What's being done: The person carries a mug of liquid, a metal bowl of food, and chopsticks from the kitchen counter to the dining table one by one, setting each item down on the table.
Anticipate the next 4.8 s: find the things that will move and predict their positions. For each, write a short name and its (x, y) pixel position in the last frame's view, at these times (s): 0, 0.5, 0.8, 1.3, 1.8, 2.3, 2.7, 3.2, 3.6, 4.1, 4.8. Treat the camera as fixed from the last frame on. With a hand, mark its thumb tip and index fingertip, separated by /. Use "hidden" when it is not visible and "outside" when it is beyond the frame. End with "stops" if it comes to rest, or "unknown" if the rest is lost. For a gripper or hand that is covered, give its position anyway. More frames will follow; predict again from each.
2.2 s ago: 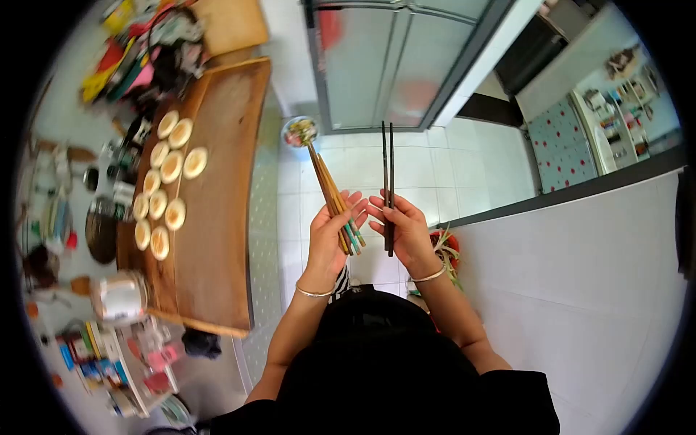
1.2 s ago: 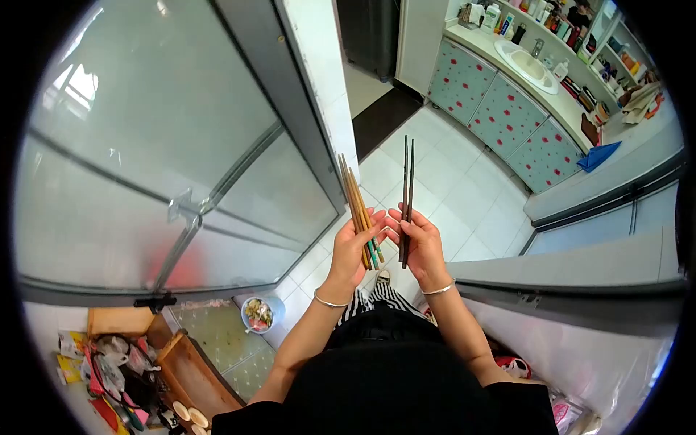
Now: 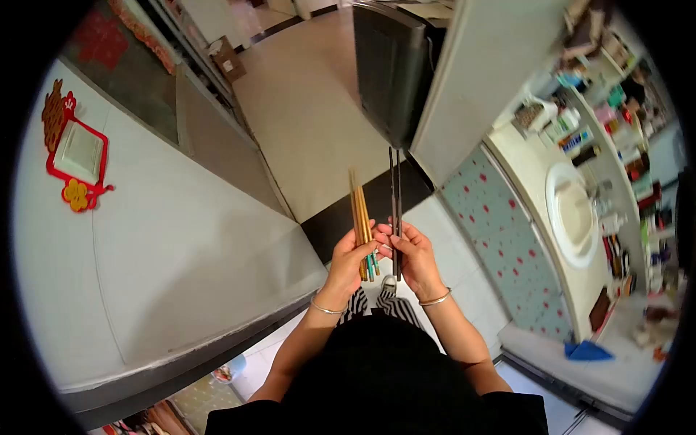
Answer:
pair of black chopsticks: (396, 213) (333, 77) (314, 27) outside outside outside outside outside outside outside outside
bunch of wooden chopsticks: (362, 227) (308, 91) (292, 38) (279, 4) outside outside outside outside outside outside outside
left hand: (375, 241)/(374, 223) (317, 96)/(317, 90) (299, 40)/(302, 37) (284, 3)/(284, 5) outside outside outside outside outside outside unknown
right hand: (394, 236)/(389, 221) (337, 90)/(330, 85) (315, 36)/(311, 34) outside outside outside outside outside outside outside outside

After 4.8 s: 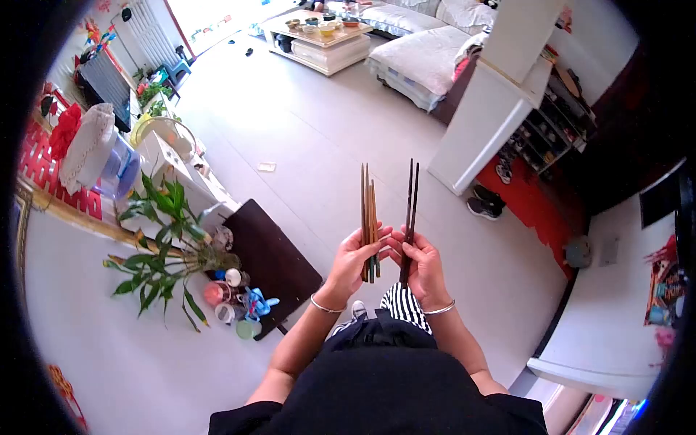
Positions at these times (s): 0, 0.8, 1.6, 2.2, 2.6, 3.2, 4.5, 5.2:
pair of black chopsticks: (410, 223) (333, 62) (307, 24) (300, 15) (297, 11) (306, 16) (327, 31) (327, 31)
bunch of wooden chopsticks: (325, 236) (312, 67) (293, 25) (290, 13) (288, 11) (296, 15) (307, 27) (300, 33)
right hand: (405, 243)/(401, 229) (332, 60)/(328, 59) (305, 20)/(303, 21) unknown

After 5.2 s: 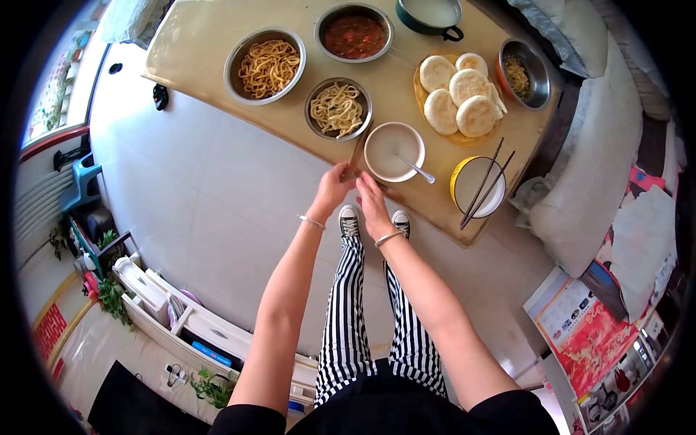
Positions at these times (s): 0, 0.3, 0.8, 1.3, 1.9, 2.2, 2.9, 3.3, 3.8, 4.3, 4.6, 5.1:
bunch of wooden chopsticks: (356, 156) (363, 140) (355, 144) (355, 144) (355, 144) (355, 144) (355, 144) (355, 144) hidden hidden hidden hidden
left hand: (356, 181)/(355, 166) (351, 161)/(350, 144) (296, 196)/(321, 180) (218, 269)/(274, 229) (341, 329)/(407, 285) (351, 365)/(413, 326) outside outside outside outside outside outside
right hand: (360, 179)/(361, 171) (358, 172)/(357, 160) (398, 196)/(374, 181) (519, 296)/(454, 233) (574, 296)/(538, 259) (558, 331)/(528, 298) outside outside outside outside outside unknown

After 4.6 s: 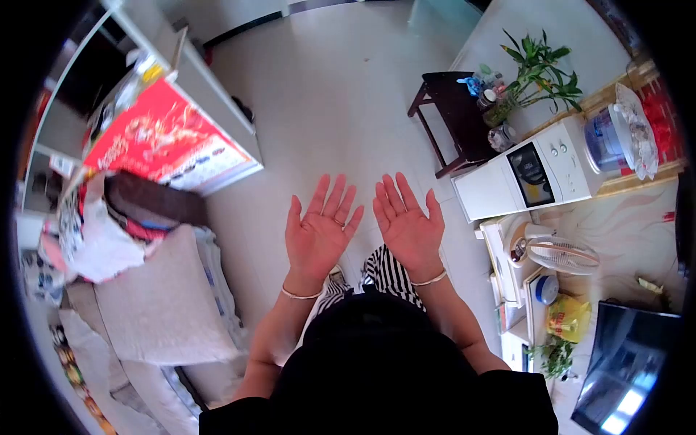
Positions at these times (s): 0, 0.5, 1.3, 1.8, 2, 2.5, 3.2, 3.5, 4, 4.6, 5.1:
left hand: (297, 197)/(328, 175) (364, 25)/(385, 20) outside outside outside outside unknown

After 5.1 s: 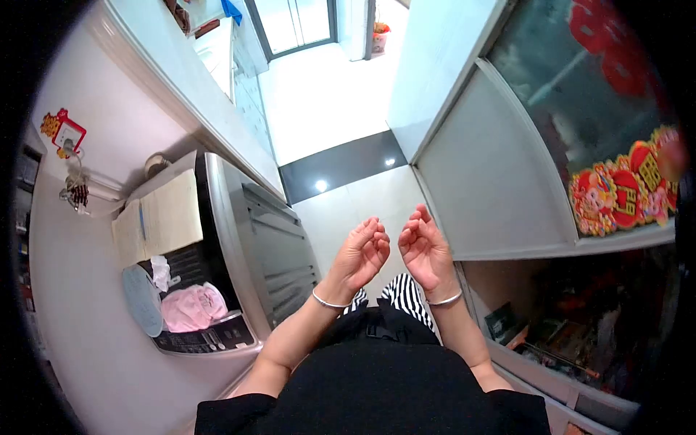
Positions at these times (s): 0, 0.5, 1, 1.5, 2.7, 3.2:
left hand: (367, 222)/(375, 221) (341, 99)/(352, 98) (360, 32)/(360, 31) (336, 3)/(334, 4) outside outside
right hand: (424, 223)/(422, 208) (396, 86)/(387, 81) (390, 28)/(388, 24) (352, 2)/outside outside outside

